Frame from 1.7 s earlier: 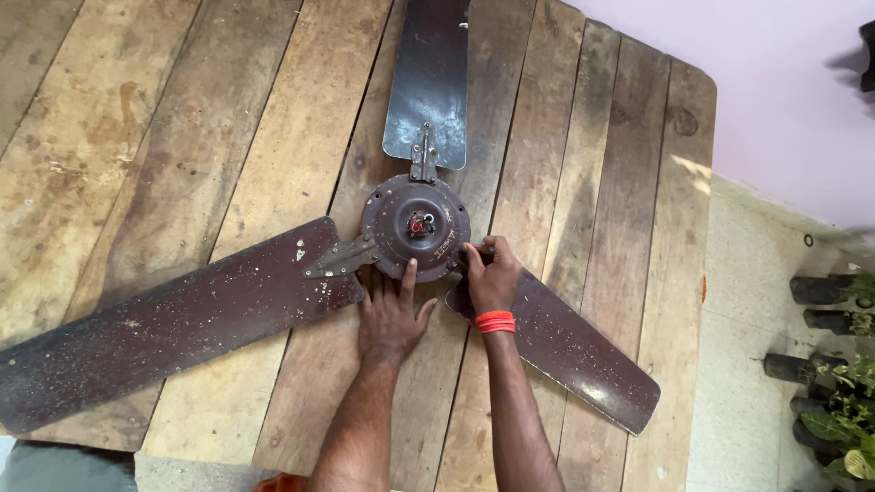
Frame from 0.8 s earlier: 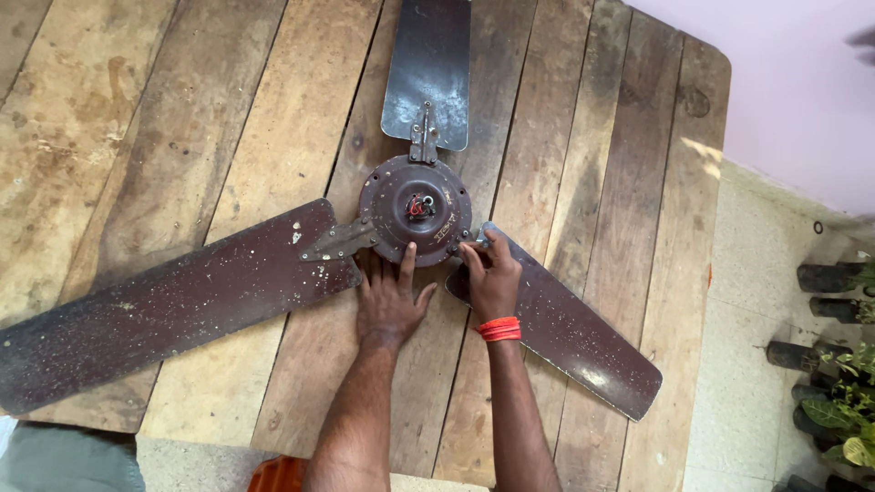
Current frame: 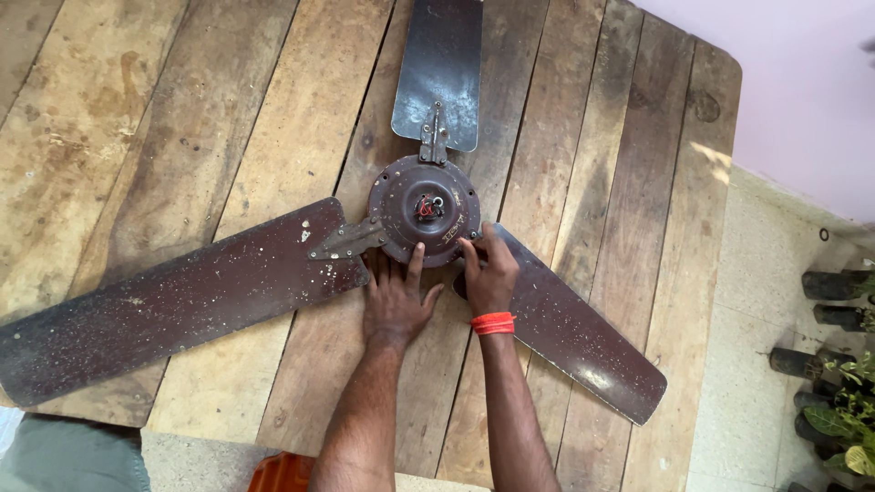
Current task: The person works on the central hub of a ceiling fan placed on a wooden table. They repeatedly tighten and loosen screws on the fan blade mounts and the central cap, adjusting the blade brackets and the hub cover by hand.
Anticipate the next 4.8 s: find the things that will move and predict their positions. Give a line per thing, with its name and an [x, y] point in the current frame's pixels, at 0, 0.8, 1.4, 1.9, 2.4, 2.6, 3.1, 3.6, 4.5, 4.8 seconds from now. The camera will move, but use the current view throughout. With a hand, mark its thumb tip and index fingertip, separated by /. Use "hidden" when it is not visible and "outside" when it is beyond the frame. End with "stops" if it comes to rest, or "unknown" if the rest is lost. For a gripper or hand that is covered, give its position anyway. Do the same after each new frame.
small metal hand tool: [473, 243] [469, 235] [445, 214] [439, 209] [446, 209] [448, 209] [449, 220] [452, 235] [430, 209] [427, 206]
left hand: [444, 290]/[418, 240] [445, 289]/[421, 239] [443, 290]/[423, 240] [447, 289]/[422, 239] [452, 293]/[421, 248] [451, 293]/[421, 248] [450, 293]/[424, 244] [419, 278]/[407, 251] [423, 217]/[421, 202] [423, 217]/[422, 203]
right hand: [463, 240]/[483, 221] [461, 237]/[475, 219] [438, 217]/[449, 207] [438, 217]/[441, 202] [450, 217]/[445, 210] [455, 224]/[472, 216] [455, 227]/[456, 214] [450, 233]/[453, 236] [434, 207]/[448, 220] [433, 206]/[449, 216]

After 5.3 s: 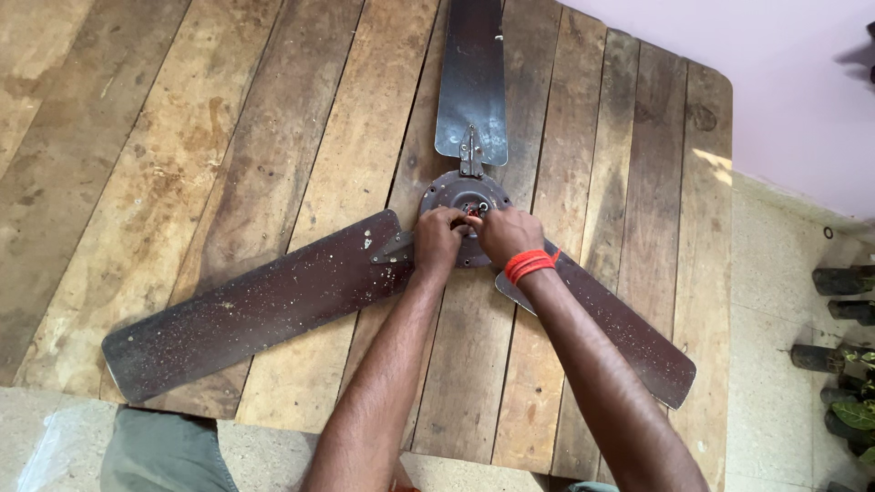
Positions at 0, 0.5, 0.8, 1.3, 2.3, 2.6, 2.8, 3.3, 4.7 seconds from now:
right hand: [468, 219]/[495, 234] [485, 217]/[496, 231] [487, 218]/[499, 234] [486, 217]/[497, 231] [486, 214]/[497, 225] [482, 218]/[492, 223] [482, 215]/[494, 223] [480, 210]/[493, 218] [474, 218]/[491, 220]

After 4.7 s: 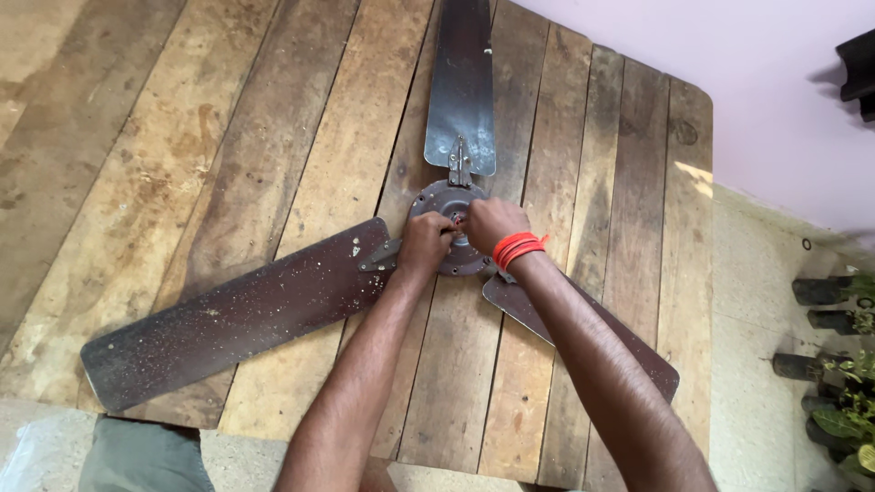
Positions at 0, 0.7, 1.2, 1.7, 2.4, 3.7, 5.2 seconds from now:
small metal hand tool: [459, 227] [449, 219] [451, 220] [455, 230] [455, 234] [456, 230] [513, 261]
left hand: [453, 232]/[456, 225] [449, 228]/[451, 222] [454, 224]/[452, 223] [453, 237]/[450, 232] [459, 240]/[455, 233] [460, 243]/[455, 229] [466, 310]/[457, 269]
right hand: [462, 224]/[478, 226] [455, 217]/[463, 224] [452, 224]/[457, 228] [460, 231]/[461, 228] [457, 228]/[474, 242] [456, 221]/[472, 235] [508, 261]/[507, 254]

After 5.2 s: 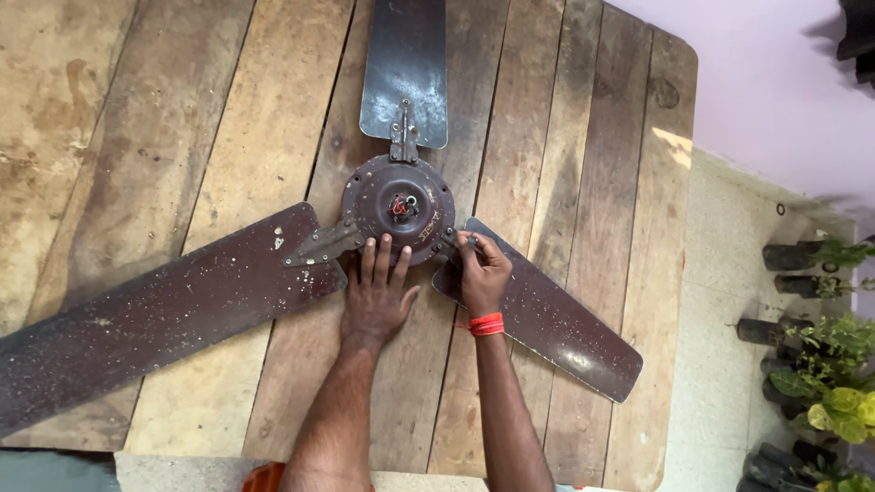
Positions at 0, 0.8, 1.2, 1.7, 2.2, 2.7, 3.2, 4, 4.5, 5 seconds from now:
right hand: [463, 239]/[463, 231] [464, 227]/[472, 225] [454, 229]/[460, 215] [448, 236]/[478, 236] [476, 242]/[477, 238] [466, 240]/[476, 249] [448, 236]/[466, 242] [468, 235]/[463, 234] [469, 236]/[467, 237] [474, 243]/[480, 248]

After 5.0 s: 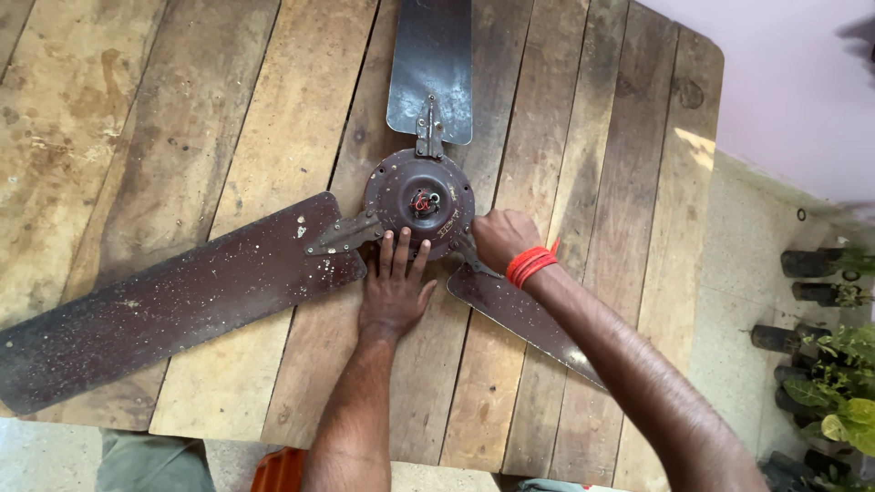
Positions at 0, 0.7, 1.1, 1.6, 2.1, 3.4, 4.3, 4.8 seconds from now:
right hand: [487, 235]/[492, 240] [492, 229]/[496, 236] [480, 228]/[487, 238] [480, 234]/[490, 238] [468, 224]/[482, 239] [453, 258]/[473, 259] [455, 241]/[469, 236] [471, 248]/[472, 240]

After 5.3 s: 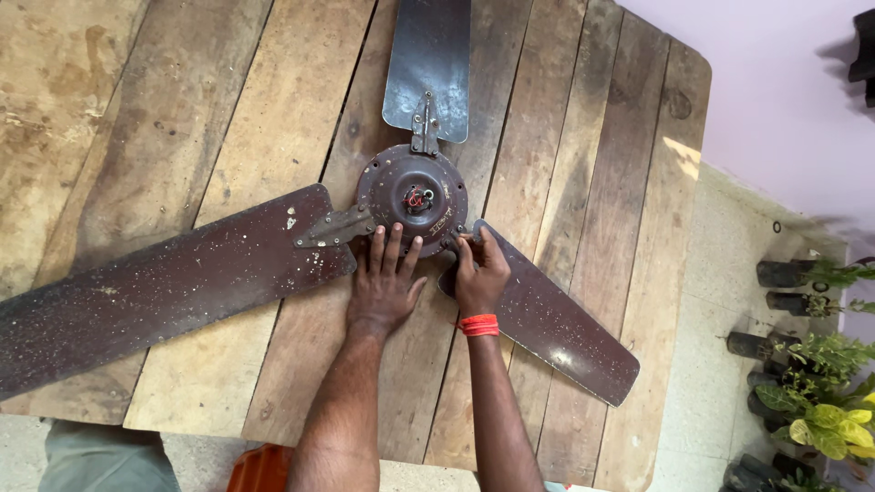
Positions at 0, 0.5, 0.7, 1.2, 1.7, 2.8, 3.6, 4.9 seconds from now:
small metal hand tool: [468, 238] [465, 243] [467, 239] [463, 243] [461, 240] [424, 266] [416, 270] [483, 233]
left hand: [426, 282]/[418, 237] [426, 281]/[417, 236] [428, 280]/[419, 236] [427, 280]/[418, 236] [427, 280]/[419, 236] [420, 274]/[418, 237] [416, 282]/[417, 237] [438, 306]/[417, 237]
right hand: [465, 239]/[480, 222] [460, 243]/[468, 235] [459, 238]/[475, 227] [461, 245]/[467, 238] [466, 244]/[462, 235] [425, 275]/[423, 270] [420, 288]/[418, 286] [482, 235]/[490, 218]

